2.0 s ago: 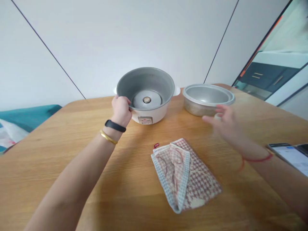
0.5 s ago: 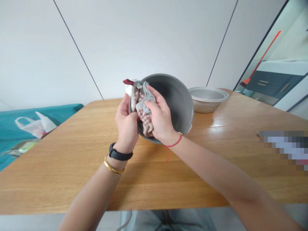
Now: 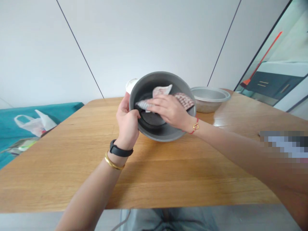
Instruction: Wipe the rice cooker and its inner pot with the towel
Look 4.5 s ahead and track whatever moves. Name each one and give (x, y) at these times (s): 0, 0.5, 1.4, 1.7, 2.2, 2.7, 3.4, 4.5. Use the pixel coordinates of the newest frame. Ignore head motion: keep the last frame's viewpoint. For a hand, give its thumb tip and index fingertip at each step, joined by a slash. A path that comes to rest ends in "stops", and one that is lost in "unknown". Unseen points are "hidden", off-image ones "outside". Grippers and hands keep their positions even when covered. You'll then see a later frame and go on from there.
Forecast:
white rice cooker: (162, 107) (166, 108) (165, 106) (165, 110) (159, 109) (164, 115) (170, 119) (164, 118)
checkered towel: (165, 99) (160, 98) (197, 114) (174, 95) (196, 119) (196, 111) (200, 130) (193, 124)
left hand: (143, 112)/(137, 90) (144, 115)/(136, 91) (143, 112)/(137, 88) (143, 115)/(137, 88) (135, 111)/(134, 96) (150, 102)/(138, 92) (145, 121)/(145, 111) (174, 129)/(163, 125)
right hand: (157, 110)/(144, 107) (149, 117)/(141, 119) (176, 123)/(171, 126) (185, 100)/(168, 92) (199, 105)/(197, 97) (202, 99)/(203, 92) (200, 119)/(202, 114) (191, 138)/(186, 118)

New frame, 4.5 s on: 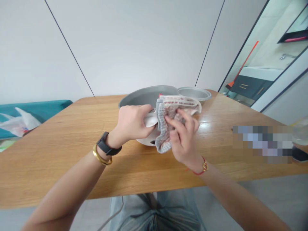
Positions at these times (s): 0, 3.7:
checkered towel: (174, 119) (172, 107)
left hand: (157, 123)/(147, 120) (122, 102)/(126, 100)
right hand: (170, 130)/(166, 113) (168, 97)/(168, 99)

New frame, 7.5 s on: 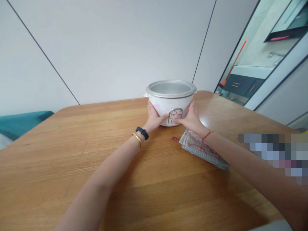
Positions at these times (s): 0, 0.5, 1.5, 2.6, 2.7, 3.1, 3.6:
white rice cooker: (170, 105) (189, 94) (188, 97) stops
silver inner pot: (171, 90) (190, 80) stops
checkered towel: (203, 148) (203, 148) (204, 143) (201, 126) (200, 125) (200, 121) (200, 124)
left hand: (171, 115)/(150, 100) (182, 106)/(172, 92) (106, 168)/(115, 160) (101, 160)/(107, 155) (103, 158)/(108, 154) (102, 151)/(105, 149) (102, 154)/(104, 152)
right hand: (171, 119)/(194, 99) (184, 101)/(207, 89) (193, 149)/(191, 130) unknown

